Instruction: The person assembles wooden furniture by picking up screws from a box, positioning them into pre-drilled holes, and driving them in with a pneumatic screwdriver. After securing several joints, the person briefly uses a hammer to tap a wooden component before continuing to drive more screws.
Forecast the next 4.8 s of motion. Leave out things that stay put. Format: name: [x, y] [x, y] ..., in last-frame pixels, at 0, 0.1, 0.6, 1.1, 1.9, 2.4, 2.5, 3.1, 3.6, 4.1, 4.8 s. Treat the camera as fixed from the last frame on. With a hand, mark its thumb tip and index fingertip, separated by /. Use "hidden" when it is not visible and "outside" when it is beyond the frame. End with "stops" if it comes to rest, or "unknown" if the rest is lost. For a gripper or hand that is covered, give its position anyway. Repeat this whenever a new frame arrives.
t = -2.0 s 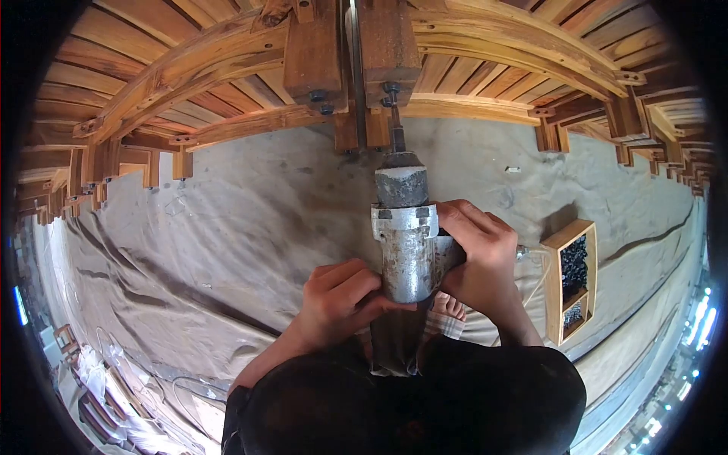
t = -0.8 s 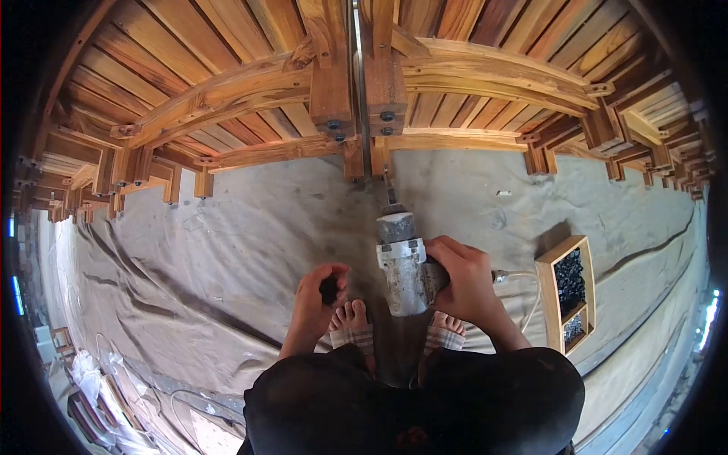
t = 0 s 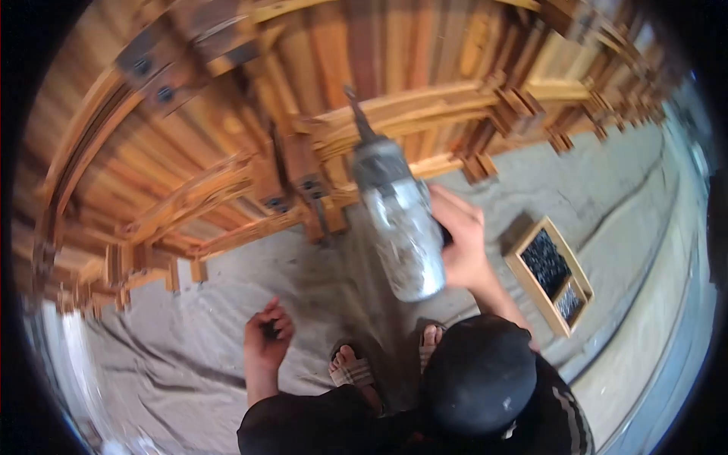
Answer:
silver pneumatic screwdriver: [398, 216] [406, 166] [542, 49] [612, 107] [584, 165] [565, 198] [561, 196] [561, 80] [506, 210] [558, 204] [605, 240]
handful of black plastic feet and screws: [270, 330] [251, 325] [151, 293] [315, 304] [291, 294] [352, 258] [348, 256] [297, 199] [214, 35] outside [635, 42]
left hand: [267, 314]/[273, 298] [249, 308]/[256, 290] [143, 255]/[159, 249] [295, 265]/[320, 261] [278, 246]/[304, 225] [347, 220]/[372, 208] [348, 225]/[373, 214] [293, 156]/[325, 160] outside outside unknown
right hand: [402, 239]/[407, 201] [414, 196]/[424, 151] [511, 73]/[532, 50] [573, 128]/[579, 102] [542, 241]/[542, 199] [570, 277]/[549, 200] [564, 272]/[545, 206] [513, 119]/[494, 101] [434, 245]/[455, 207] [507, 236]/[536, 185] [558, 236]/[596, 200]

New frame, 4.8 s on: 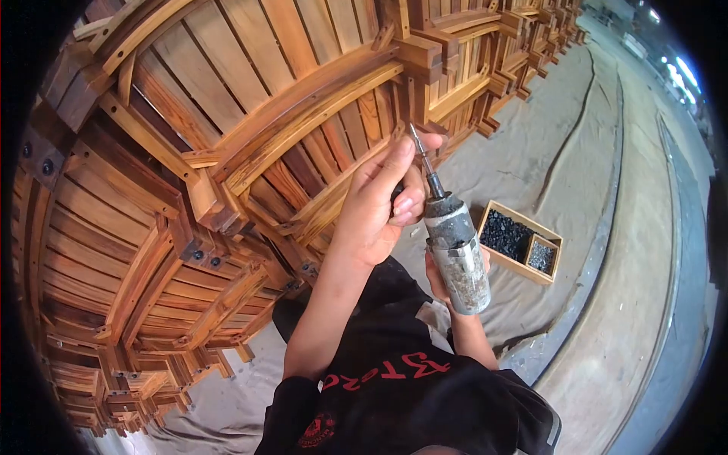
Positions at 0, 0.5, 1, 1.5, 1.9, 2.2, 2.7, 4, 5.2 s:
silver pneumatic screwdriver: [455, 250] [460, 249] [430, 254] [426, 253] [438, 246] [433, 244] [426, 263] [449, 230] [420, 248]
handful of black plastic feet and screws: [398, 193] [365, 258] [357, 212] [338, 213] [340, 224] [348, 252] [360, 271] [399, 243] [351, 265]
left hand: [400, 138]/[433, 142] [362, 238]/[373, 236] [352, 188]/[362, 193] [335, 190]/[342, 194] [337, 202]/[346, 206] [348, 236]/[355, 237] [357, 253]/[369, 258] [401, 225]/[408, 236] [350, 246]/[360, 254]
right hand: [427, 260]/[437, 237] [430, 263]/[434, 249] [411, 271]/[414, 256] [406, 273]/[412, 253] [419, 265]/[428, 245] [442, 257]/[446, 243] [435, 266]/[437, 261] [415, 231]/[417, 220] [426, 265]/[429, 247]

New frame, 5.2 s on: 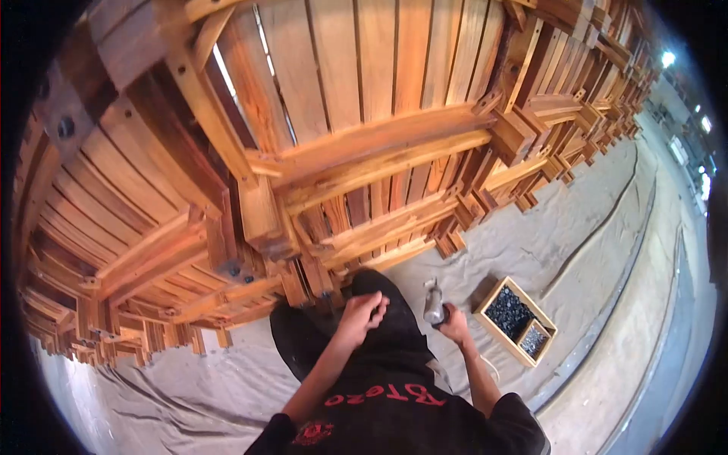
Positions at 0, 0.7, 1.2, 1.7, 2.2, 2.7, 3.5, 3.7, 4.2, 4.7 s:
silver pneumatic screwdriver: [433, 305] [428, 333] [444, 335] [465, 333] [444, 346] [424, 354] [461, 320] [443, 314] [436, 325] [436, 325]
handful of black plastic feet and screws: [374, 311] [374, 271] [435, 275] [453, 276] [346, 290] [335, 283] [344, 311] [351, 319] [369, 313] [401, 307]
left hand: [379, 293]/[386, 303] [386, 243]/[388, 255] [446, 243]/[448, 256] [465, 237]/[491, 252] [340, 262]/[361, 265] [321, 252]/[349, 267] [338, 287]/[352, 302] [347, 298]/[359, 311] [370, 295]/[377, 308] [405, 290]/[407, 303]
right hand: [434, 324]/[442, 307] [417, 350]/[430, 327] [434, 344]/[452, 324] [442, 330]/[457, 321] [422, 346]/[435, 334] [407, 358]/[415, 344] [446, 335]/[452, 321] [446, 330]/[453, 315] [459, 328]/[460, 318] [444, 398]/[445, 402]

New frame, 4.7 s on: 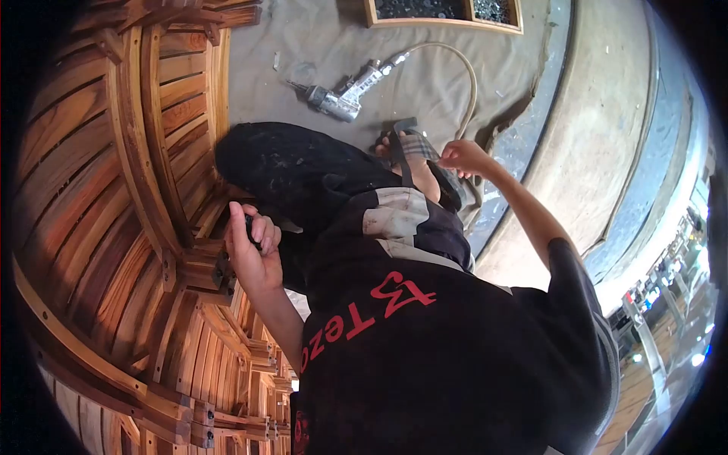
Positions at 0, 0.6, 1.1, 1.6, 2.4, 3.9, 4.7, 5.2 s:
silver pneumatic screwdriver: [338, 102] [338, 102] [338, 102] [338, 102] [338, 102] [338, 102] [314, 94] [241, 378]
handful of black plastic feet and screws: [251, 231] [262, 232] [264, 231] [256, 230] [262, 241] [297, 225] [286, 314] hidden
left hand: [228, 208]/[249, 213] [237, 205]/[260, 212] [241, 204]/[261, 212] [236, 205]/[255, 216] [233, 221]/[260, 236] [268, 221]/[287, 216] [265, 317]/[277, 309] [210, 428]/[214, 415]
right hand: [441, 163]/[447, 164] [439, 161]/[439, 155] [440, 160]/[450, 155] outside outside [289, 200]/[280, 185] [348, 101]/[333, 88] [270, 353]/[243, 356]

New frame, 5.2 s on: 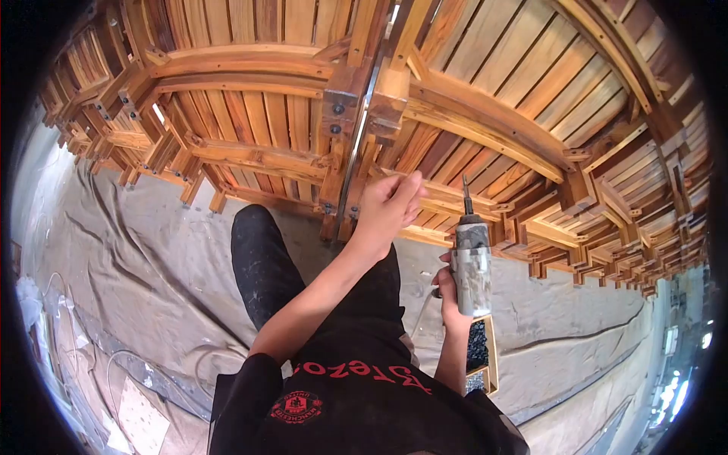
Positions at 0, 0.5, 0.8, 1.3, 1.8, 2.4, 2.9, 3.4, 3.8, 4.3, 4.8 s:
silver pneumatic screwdriver: [472, 265] [464, 260] [464, 255] [470, 292] [474, 296] [451, 289] [449, 284] [442, 291] [430, 288] [396, 256] [389, 251]
handful of black plastic feet and screws: hidden hidden hidden [434, 202] [368, 225] [419, 169] [418, 176] [389, 192] [378, 200] hidden hidden
round black plastic foot with screw: hidden hidden hidden hidden hidden [450, 139] hidden hidden hidden [398, 161] [384, 144]
left hand: [415, 175]/[421, 194] [484, 84]/[490, 124] [507, 86]/[512, 126] [432, 159]/[459, 176] [368, 197]/[383, 204] [444, 113]/[457, 139] [453, 135]/[456, 157] [427, 173]/[424, 181] [412, 180]/[415, 192] [394, 156]/[408, 166] [379, 139]/[396, 149]
right hand: [440, 273]/[448, 259] [426, 264]/[440, 253] [424, 258]/[439, 245] [437, 272]/[450, 260] [431, 283]/[444, 275] [433, 290]/[428, 265] [415, 288]/[429, 270] [413, 304]/[424, 287] [410, 299]/[420, 280] [385, 265]/[399, 252] [374, 254]/[391, 241]

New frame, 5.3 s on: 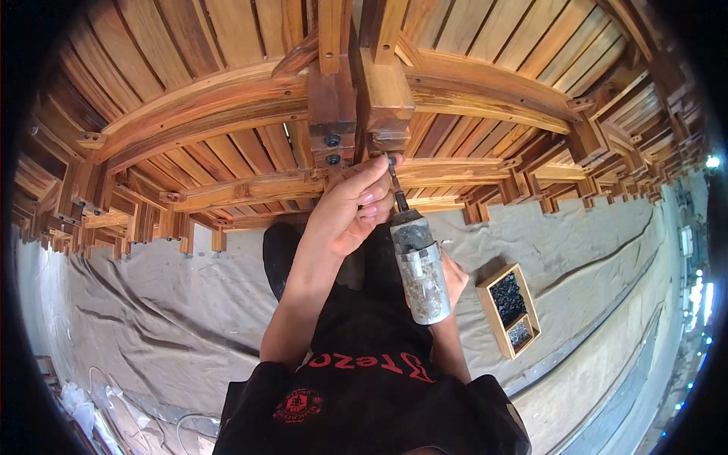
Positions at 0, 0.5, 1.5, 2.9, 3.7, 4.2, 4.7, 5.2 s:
handful of black plastic feet and screws: hidden hidden hidden [367, 187] [361, 227] [367, 270] [357, 267] [356, 271]
round black plastic foot with screw: [391, 160] [389, 170] [400, 180] [396, 159] [396, 157] stops
left hand: [381, 160]/[402, 160] [381, 168]/[401, 172] [394, 171]/[409, 184] [397, 162]/[404, 161] [384, 205]/[396, 215] [384, 266]/[386, 274] [360, 255]/[371, 244] [360, 263]/[376, 250]

